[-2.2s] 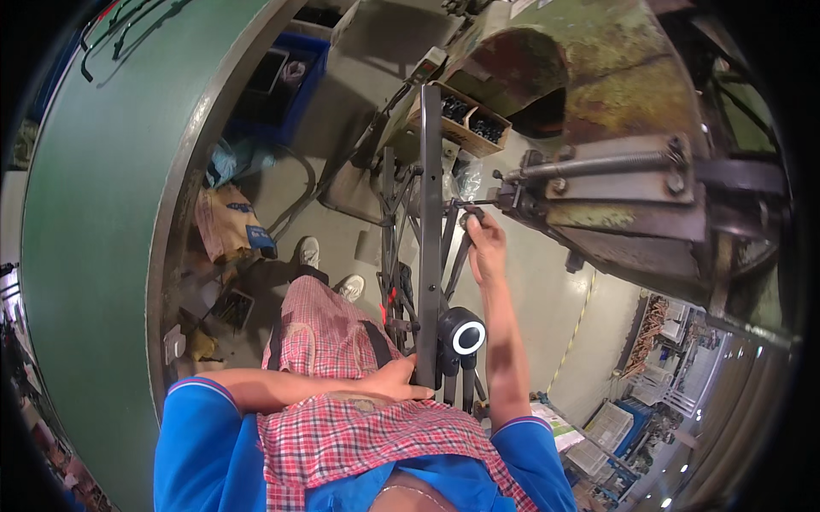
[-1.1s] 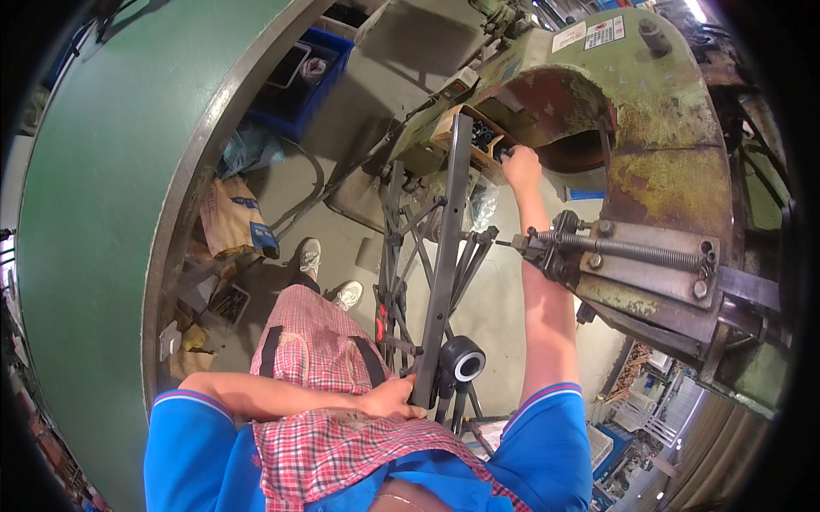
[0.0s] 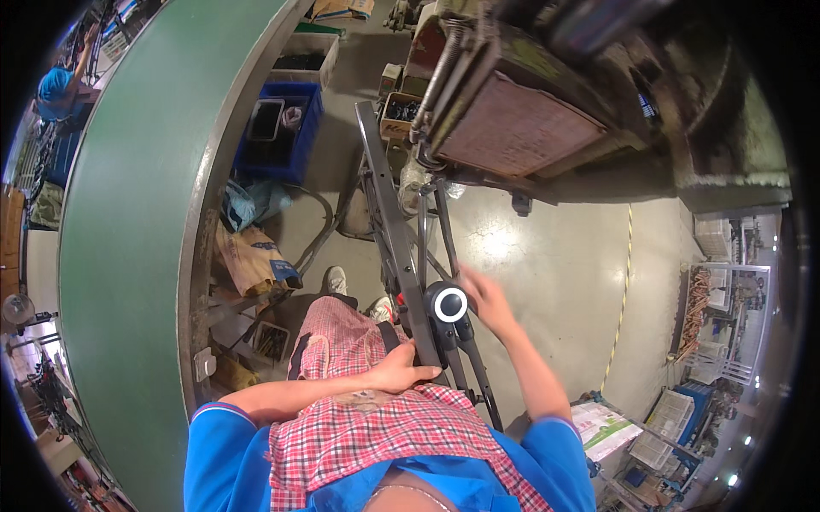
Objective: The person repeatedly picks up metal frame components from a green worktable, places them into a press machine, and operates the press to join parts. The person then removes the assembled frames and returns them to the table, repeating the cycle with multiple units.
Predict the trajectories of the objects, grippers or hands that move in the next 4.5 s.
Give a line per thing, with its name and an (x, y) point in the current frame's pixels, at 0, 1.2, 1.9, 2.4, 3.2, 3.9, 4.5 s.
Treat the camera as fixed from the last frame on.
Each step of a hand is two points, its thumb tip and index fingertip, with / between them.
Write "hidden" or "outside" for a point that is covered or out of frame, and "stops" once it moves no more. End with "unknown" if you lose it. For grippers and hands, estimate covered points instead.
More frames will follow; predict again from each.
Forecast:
black folding stroller frame: (427, 294) (465, 307) (463, 297) (468, 297) (449, 332) (282, 426) (144, 415)
left hand: (437, 369)/(435, 351) (412, 202)/(446, 169) (406, 205)/(427, 167) (404, 214)/(439, 164) (387, 238)/(375, 207) (199, 420)/(215, 417) (195, 456)/(192, 442)
right hand: (462, 282)/(458, 260) (491, 390)/(486, 374) (496, 385)/(498, 373) (501, 383)/(503, 373) (475, 409)/(482, 396) (351, 462)/(351, 439) (161, 404)/(157, 402)

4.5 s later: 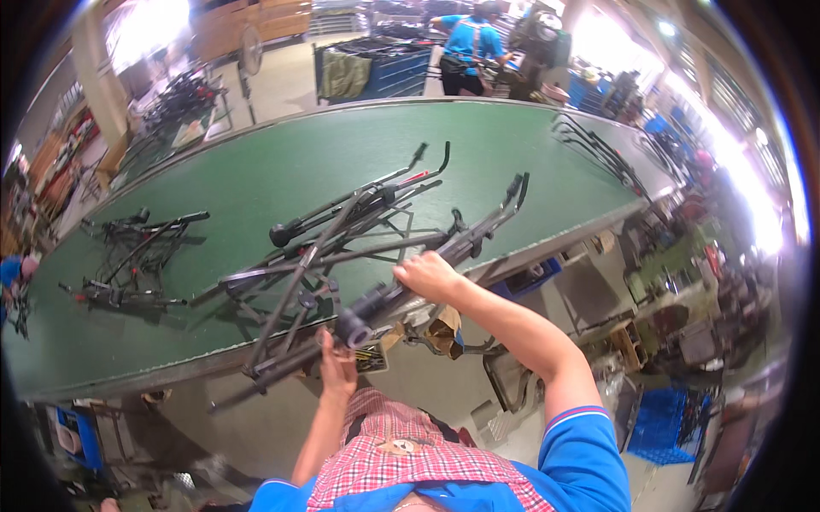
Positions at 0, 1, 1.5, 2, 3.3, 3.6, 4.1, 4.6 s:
black folding stroller frame: (359, 256) (296, 226) stops
left hand: (324, 331)/(336, 322) (497, 339)/(494, 321) (499, 380)/(493, 366) (512, 376)/(506, 367) (519, 375)/(513, 367) (513, 380)/(504, 373) (505, 367)/(493, 360) (478, 274)/(465, 259)
right hand: (411, 279)/(409, 274) (583, 402)/(584, 398) (589, 384)/(588, 384) (589, 387)/(589, 386) (621, 365)/(618, 364) (607, 375)/(609, 370) (556, 382)/(558, 373) (541, 314)/(540, 310)

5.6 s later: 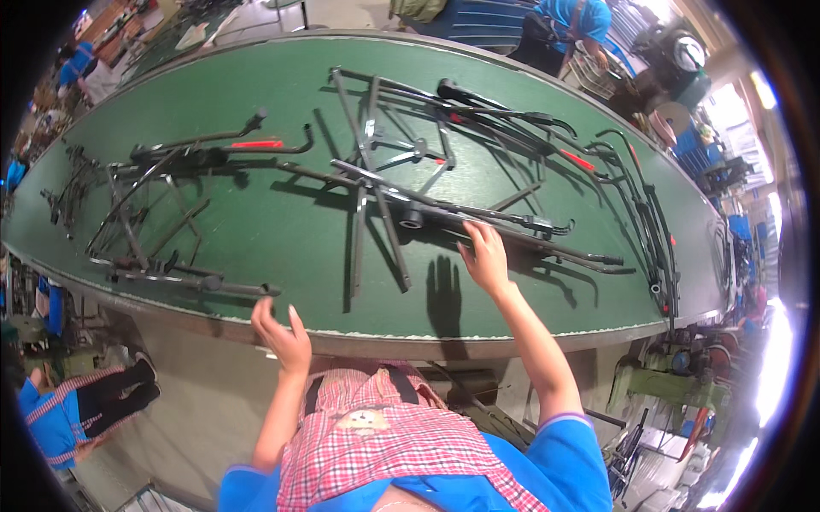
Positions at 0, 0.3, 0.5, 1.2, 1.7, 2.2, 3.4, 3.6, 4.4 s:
black folding stroller frame: (459, 173) (462, 168) (456, 180) (445, 234) (451, 234) (446, 240) (437, 242) (436, 279) (306, 467)
left hand: (294, 308)/(275, 295) (367, 269)/(349, 258) (367, 273)/(363, 272) (292, 313)/(298, 335) (387, 337)/(398, 353) (423, 342)/(422, 348) (408, 270)/(426, 270) (372, 299)/(415, 285) outside
right hand: (459, 246)/(465, 226) (456, 211)/(474, 214) (458, 237)/(477, 240) (463, 293)/(456, 275) (456, 293)/(446, 277) (473, 240)/(461, 225) (439, 256)/(440, 213) (441, 278)/(446, 226) outside

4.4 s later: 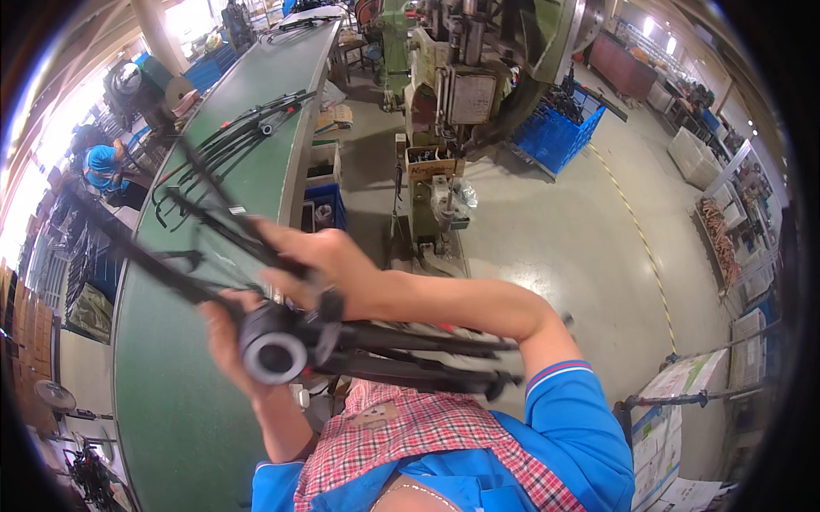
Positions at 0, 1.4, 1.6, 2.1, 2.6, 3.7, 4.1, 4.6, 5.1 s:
black folding stroller frame: (320, 326) (450, 278) (451, 270) (449, 265) (451, 259) (454, 269) (458, 267) (470, 261) (479, 255)
left hand: (203, 313)/(231, 298) (421, 253)/(433, 271) (420, 245)/(412, 253) (434, 161)/(436, 159) (447, 179)/(442, 175) (447, 304)/(453, 304) (468, 302)/(468, 299) (486, 291)/(482, 284) (506, 290)/(499, 279)
right hand: (274, 281)/(260, 220) (460, 246)/(468, 231) (463, 251)/(470, 235) (463, 259)/(471, 240) (459, 251)/(469, 230) (474, 242)/(468, 243) (470, 236)/(469, 238) (469, 201)/(468, 208) (462, 191)/(465, 202)

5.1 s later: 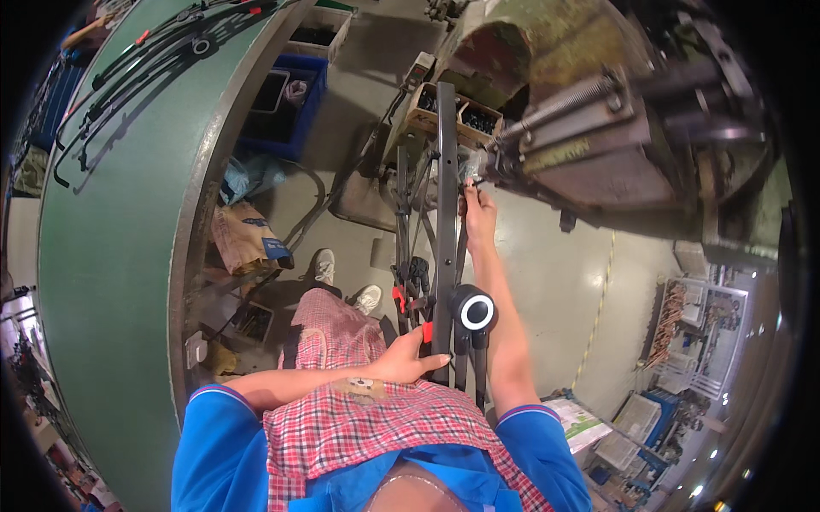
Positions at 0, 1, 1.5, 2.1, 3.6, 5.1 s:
black folding stroller frame: (441, 288) (435, 263) (451, 286) (459, 308) (479, 301) (482, 301)
left hand: (445, 360)/(447, 331) (449, 346)/(448, 323) (447, 343)/(446, 318) (420, 198)/(444, 161) (434, 195)/(463, 147) (428, 201)/(465, 155)
right hand: (468, 183)/(464, 197) (482, 140)/(482, 138) (460, 204)/(465, 185) (457, 384)/(451, 360) (490, 381)/(490, 371) (490, 381)/(492, 368)

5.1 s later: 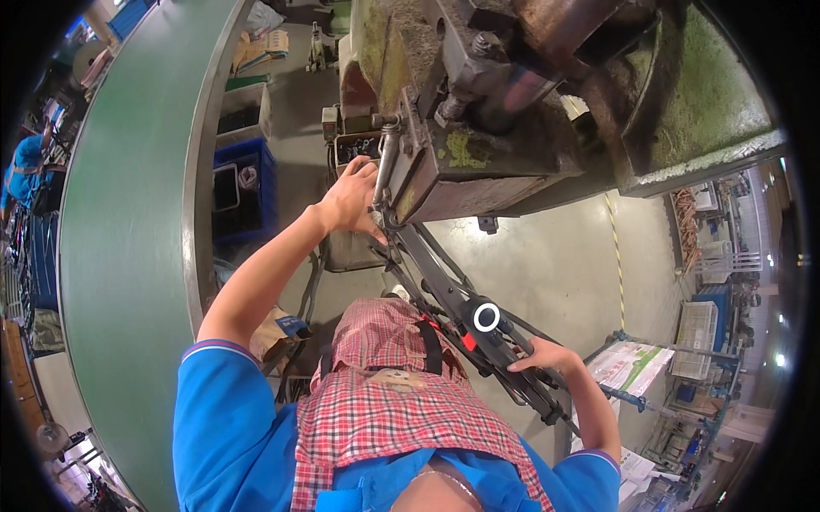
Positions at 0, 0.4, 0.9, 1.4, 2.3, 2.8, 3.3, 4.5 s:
black folding stroller frame: (461, 311) (463, 311) (462, 338) (425, 425) outside outside stops
left hand: (381, 243)/(395, 186) (382, 244)/(396, 189) (386, 263)/(367, 237) (384, 372)/(386, 371) outside outside (346, 426)/(323, 412) (339, 391)/(327, 395)
right hand: (511, 371)/(513, 357) (514, 370)/(514, 356) (509, 398)/(506, 379) (475, 435)/(468, 406) outside (349, 404)/(332, 398) (427, 238)/(427, 230) (291, 317)/(289, 311)

